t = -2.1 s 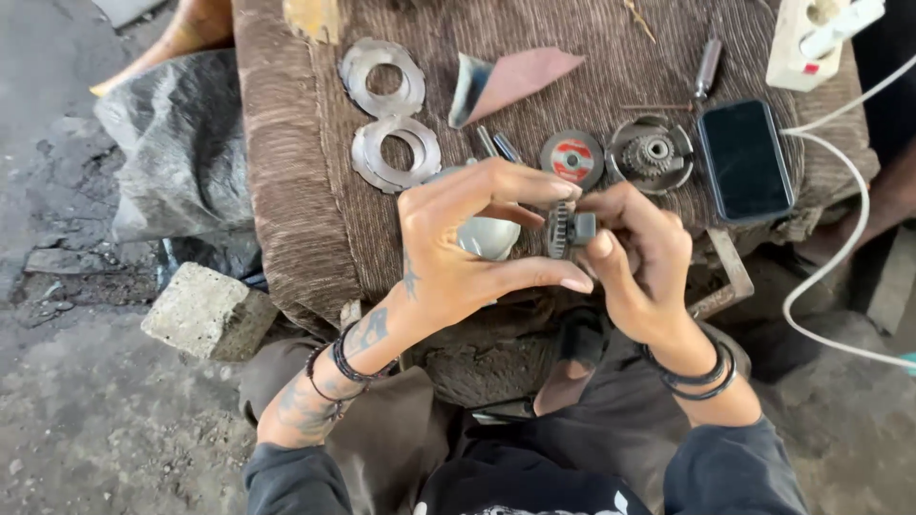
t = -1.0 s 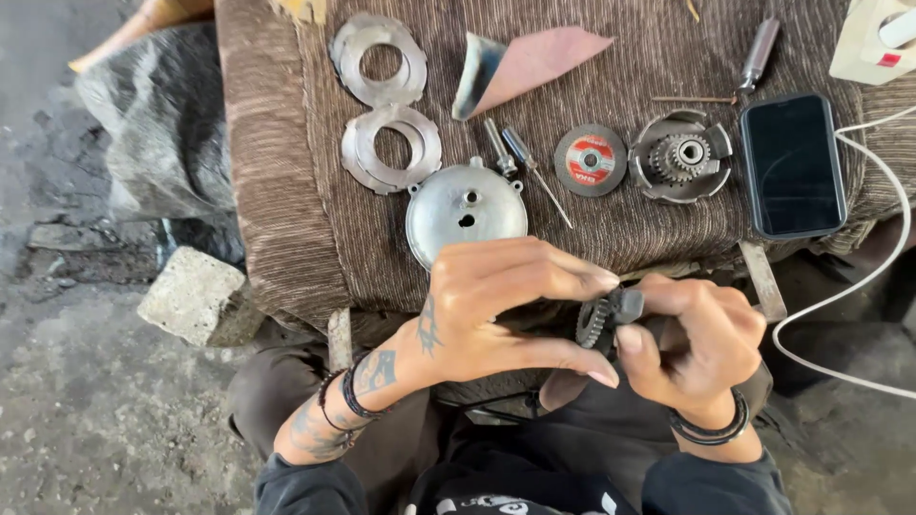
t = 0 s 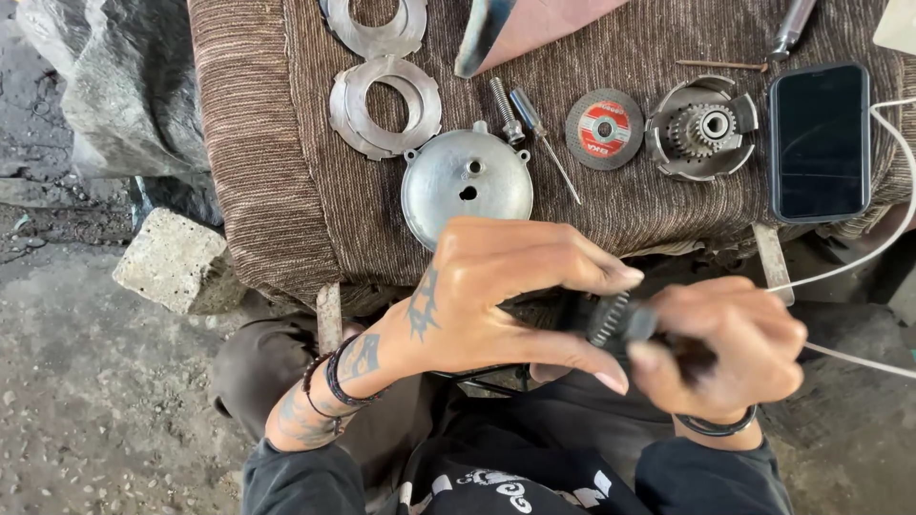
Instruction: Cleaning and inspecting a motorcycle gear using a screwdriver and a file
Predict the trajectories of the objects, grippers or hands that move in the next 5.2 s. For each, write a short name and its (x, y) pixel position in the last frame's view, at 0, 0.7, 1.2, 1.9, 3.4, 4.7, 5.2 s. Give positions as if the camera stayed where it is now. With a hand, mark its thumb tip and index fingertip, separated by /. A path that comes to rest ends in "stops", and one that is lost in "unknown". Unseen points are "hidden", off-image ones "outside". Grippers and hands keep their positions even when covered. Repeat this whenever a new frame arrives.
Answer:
small toothed metal gear: (610, 319) (605, 330) (612, 335) (611, 338) (595, 337) (620, 311) (640, 334)
blue-handled wire brush: (658, 335) (659, 354) (660, 311) (660, 350) (645, 315) (770, 367) (741, 352)
left hand: (619, 392)/(612, 297) (616, 398)/(601, 303) (617, 406)/(614, 301) (618, 408)/(611, 306) (621, 387)/(624, 311) (626, 380)/(629, 282) (639, 379)/(654, 307)
right hand: (640, 339)/(661, 315) (632, 356)/(644, 330) (643, 336)/(662, 318) (634, 362)/(647, 338) (638, 334)/(664, 320) (611, 356)/(693, 308) (651, 309)/(659, 286)

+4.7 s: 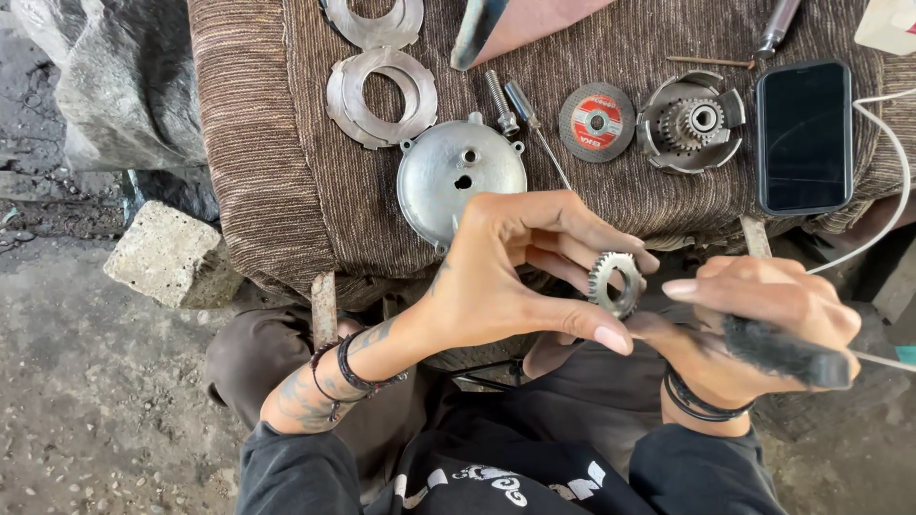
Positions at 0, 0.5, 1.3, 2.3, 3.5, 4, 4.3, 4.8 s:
small toothed metal gear: (615, 285) (634, 311) (654, 276) (659, 291) (629, 289) (627, 289) (631, 300) (617, 272)
blue-handled wire brush: (759, 343) (731, 327) (731, 323) (759, 335) (740, 337) (730, 344) (731, 362) (722, 301)
left hand: (622, 349)/(623, 258) (633, 354)/(647, 286) (629, 302)/(669, 232) (616, 294)/(614, 278) (603, 266)/(635, 282) (603, 285)/(656, 300) (597, 285)/(623, 319) (604, 312)/(651, 225)
right hand: (606, 337)/(685, 289) (645, 287)/(652, 267) (613, 293)/(654, 263) (613, 315)/(693, 257) (590, 316)/(648, 254) (590, 300)/(641, 252) (591, 303)/(657, 260) (719, 324)/(746, 252)

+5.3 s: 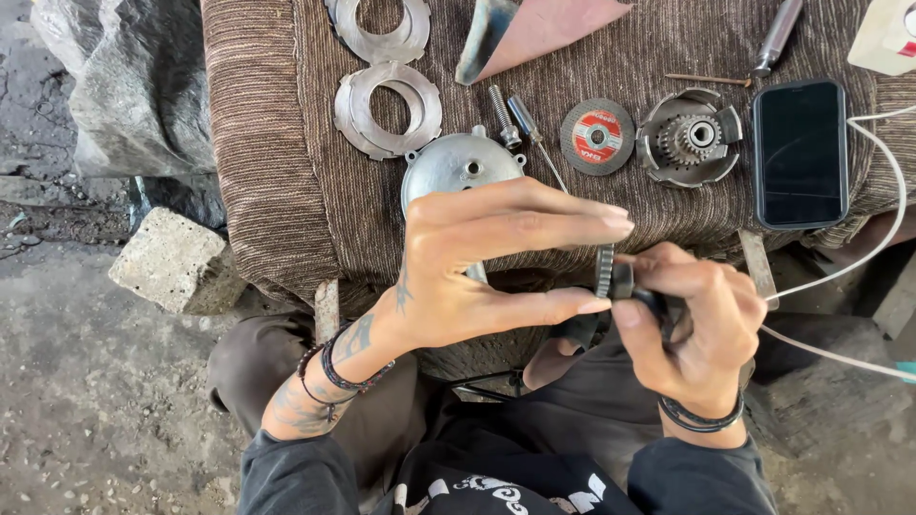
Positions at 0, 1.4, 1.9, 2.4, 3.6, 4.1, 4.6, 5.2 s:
small toothed metal gear: (605, 270) (484, 219) (473, 237) (470, 217) (471, 222) (473, 226) (475, 229) (481, 228)
blue-handled wire brush: (640, 292) (571, 125) stops
screwdriver with clear blue handle: (537, 139) (528, 135) (563, 204) (517, 257) (560, 254) (566, 265) (570, 268) (589, 263)
left hand: (611, 300)/(620, 230) (493, 240)/(495, 186) (485, 260)/(482, 206) (484, 236)/(474, 199) (476, 239)/(475, 201) (476, 238)/(475, 203) (479, 239)/(476, 206) (489, 244)/(476, 186)
right hand: (624, 290)/(647, 280) (538, 151)/(551, 150) (551, 180)/(573, 187) (503, 238)/(495, 235) (514, 240)/(510, 236) (520, 245)/(517, 239) stops

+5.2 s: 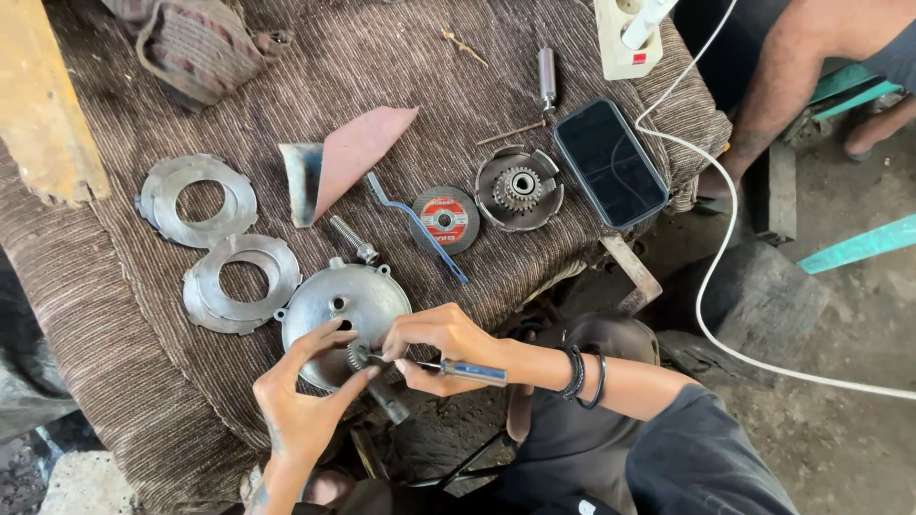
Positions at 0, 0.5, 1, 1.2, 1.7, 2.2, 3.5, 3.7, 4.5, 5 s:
small toothed metal gear: (361, 355) (338, 356) (320, 368) (308, 368) (309, 354) (329, 360) (418, 436) (390, 450) (412, 442) (397, 435)
blue-handled wire brush: (418, 223) (418, 223) (418, 223) (418, 223) (418, 223) (403, 210) (468, 459) (429, 442) (452, 428) (447, 424)
screwdriver with clear blue handle: (444, 366) (439, 379) (420, 384) (411, 411) (461, 209) (439, 244) stops
left hand: (375, 365)/(339, 320) (322, 374)/(338, 324) (305, 376)/(326, 329) (303, 383)/(315, 336) (303, 364)/(317, 324) (314, 374)/(337, 329) (430, 487)/(386, 390) (412, 493)/(374, 409) (447, 478)/(413, 423) (422, 473)/(385, 415)
right hand: (400, 359)/(396, 358) (375, 383)/(369, 373) (338, 389)/(344, 378) (334, 411)/(335, 405) (418, 203)/(420, 198) (404, 223)/(381, 192) (479, 496)/(428, 450) (466, 458)/(415, 451) (482, 436)/(442, 447) (472, 432)/(436, 444)

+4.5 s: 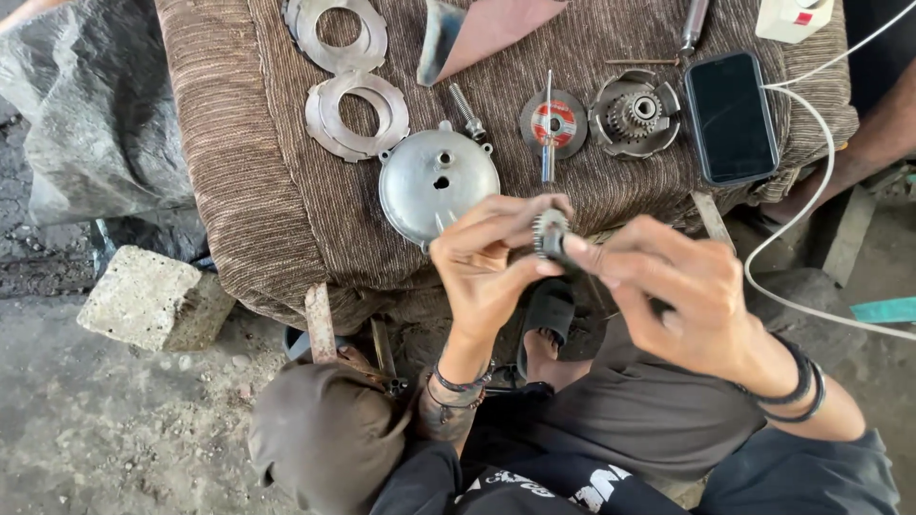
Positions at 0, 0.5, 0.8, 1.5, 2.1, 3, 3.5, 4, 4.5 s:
small toothed metal gear: (548, 233) (530, 229) (552, 241) (565, 258) (558, 270) (555, 269) (568, 281) (555, 263) (572, 257)
blue-handled wire brush: (570, 249) (560, 249) (582, 236) (672, 255) (637, 259) (596, 259) (616, 291) (586, 302) (605, 286)
left hand: (572, 271)/(553, 218) (544, 267)/(524, 209) (566, 270)/(545, 217) (571, 292)/(557, 231) (570, 293)/(544, 248) (577, 295)/(547, 242) (595, 313)/(573, 259) (568, 299)/(553, 253) (581, 280)/(567, 265)
right hand: (611, 248)/(575, 244) (597, 248)/(563, 246) (602, 243)/(576, 233) (655, 253)/(639, 222) (608, 268)/(615, 258) (589, 268)/(594, 252) (615, 290)/(613, 275) (593, 311)/(601, 288) (600, 293)/(608, 273)

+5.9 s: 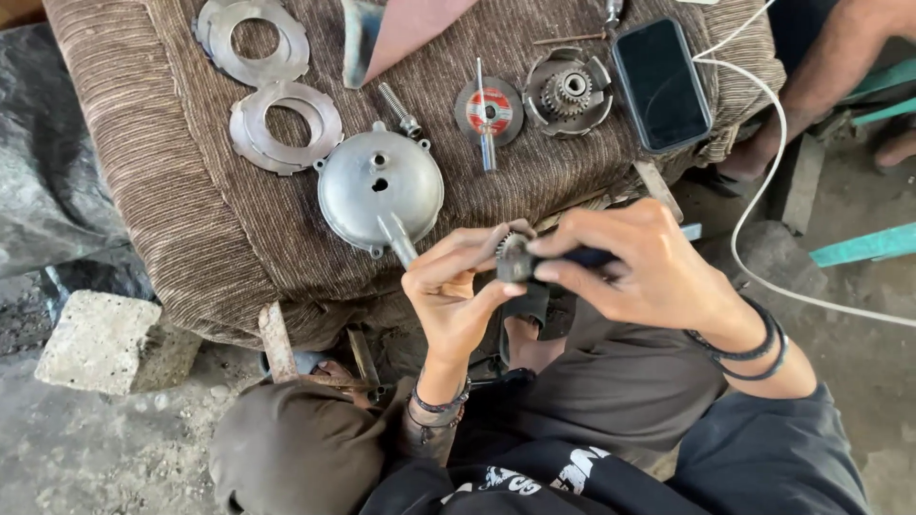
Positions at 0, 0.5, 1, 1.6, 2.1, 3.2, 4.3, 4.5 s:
small toothed metal gear: (510, 249) (508, 256) (500, 278) (519, 279) (449, 276) (445, 294) (463, 292) (456, 304)
blue-handled wire brush: (575, 257) (582, 269) (573, 281) (566, 231) (499, 104) (467, 98) stops
screwdriver with clear blue handle: (485, 124) (485, 124) (485, 124) (485, 124) (485, 124) (472, 127) (595, 331) (595, 366)
left hand: (533, 290)/(509, 244) (526, 292)/(504, 249) (504, 288)/(499, 263) (508, 303)/(522, 284) (439, 300)/(459, 289) (423, 327)/(434, 270) (456, 333)/(455, 254) (443, 343)/(464, 262)
right hand: (542, 259)/(541, 253) (542, 269)/(545, 263) (523, 290)/(518, 268) (530, 255)/(540, 265) (485, 125)/(518, 51) (477, 148)/(477, 118) (584, 353)/(539, 304) (523, 362)/(526, 342)

